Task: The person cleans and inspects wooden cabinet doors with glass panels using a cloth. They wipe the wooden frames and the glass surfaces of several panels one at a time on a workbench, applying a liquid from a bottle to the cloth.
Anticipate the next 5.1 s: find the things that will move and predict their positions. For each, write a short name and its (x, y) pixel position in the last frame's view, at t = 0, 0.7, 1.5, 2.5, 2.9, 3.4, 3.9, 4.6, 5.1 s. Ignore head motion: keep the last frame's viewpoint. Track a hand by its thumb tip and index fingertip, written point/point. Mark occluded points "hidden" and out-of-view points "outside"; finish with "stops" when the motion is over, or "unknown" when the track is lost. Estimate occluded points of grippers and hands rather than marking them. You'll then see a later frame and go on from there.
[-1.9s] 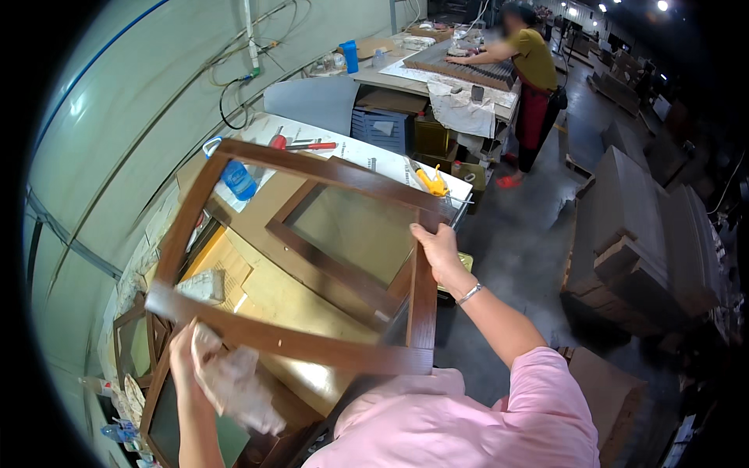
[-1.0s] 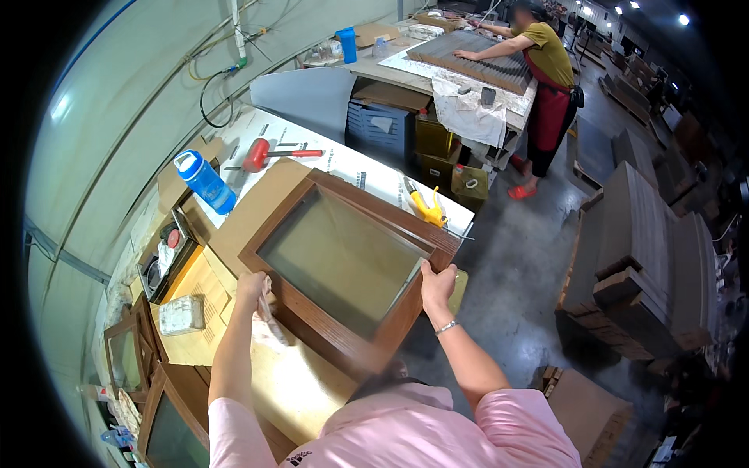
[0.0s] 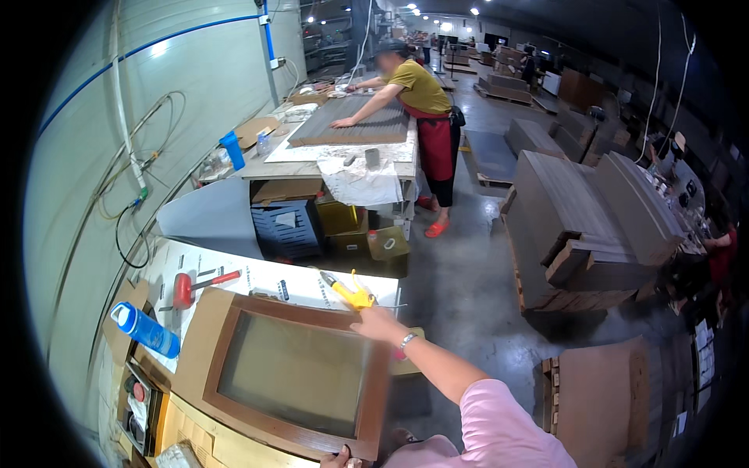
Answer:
left hand: (345, 443)/(356, 456) (345, 446)/(356, 458) (343, 444)/(342, 467) (348, 448)/(348, 464) (348, 449)/(350, 463) (349, 450)/(354, 458) stops

